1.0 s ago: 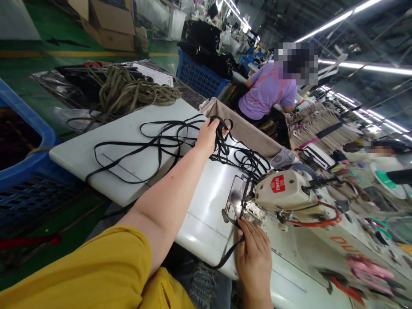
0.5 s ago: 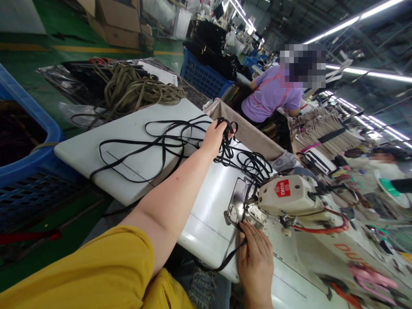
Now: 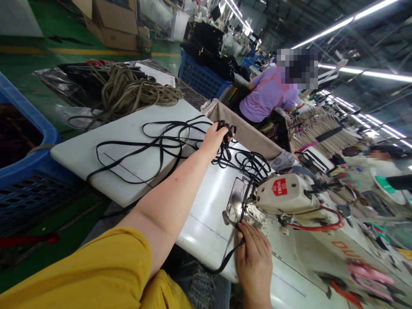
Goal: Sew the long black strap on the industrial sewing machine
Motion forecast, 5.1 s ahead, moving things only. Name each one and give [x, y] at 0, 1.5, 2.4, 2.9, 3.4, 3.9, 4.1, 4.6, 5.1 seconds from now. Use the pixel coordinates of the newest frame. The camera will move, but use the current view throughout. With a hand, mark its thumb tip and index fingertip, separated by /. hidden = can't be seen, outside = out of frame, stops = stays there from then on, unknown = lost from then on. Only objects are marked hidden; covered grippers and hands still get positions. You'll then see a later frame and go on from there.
long black strap: [228, 156] [237, 160] [246, 165] [246, 164] [247, 165] [245, 159] [241, 160] stops
left hand: [230, 127]/[227, 127] [236, 143]/[238, 141] [236, 165]/[241, 159] [236, 168]/[240, 158] [238, 174]/[240, 163] [251, 178]/[249, 181] [248, 188]/[249, 186] [249, 191]/[248, 186] [247, 187]/[255, 177]

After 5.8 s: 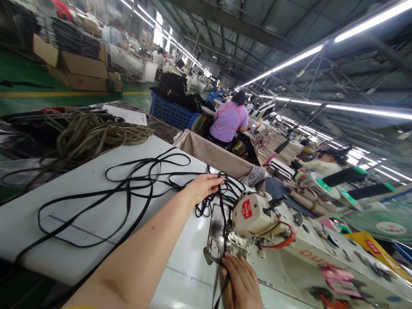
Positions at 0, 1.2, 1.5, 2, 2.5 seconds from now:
long black strap: [219, 189] [207, 190] stops
left hand: [226, 180]/[223, 179] [198, 150]/[193, 152] [196, 150]/[191, 153] [197, 153]/[192, 154] [194, 151]/[188, 152]

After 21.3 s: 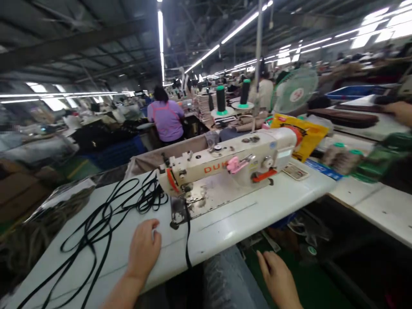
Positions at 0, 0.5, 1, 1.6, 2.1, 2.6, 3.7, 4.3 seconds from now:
long black strap: [149, 196] [149, 196] [138, 194] [136, 195] [147, 189] [154, 187] [157, 185] [157, 181]
left hand: [155, 229]/[158, 223] [189, 242]/[186, 237] [187, 255]/[191, 253] outside [168, 223]/[172, 222] [174, 185]/[177, 185] [178, 191]/[181, 192] [169, 182]/[167, 188]
right hand: [255, 252]/[258, 263] [211, 255]/[201, 245] [206, 236]/[199, 229] [185, 218]/[177, 211] [181, 221]/[176, 218] stops

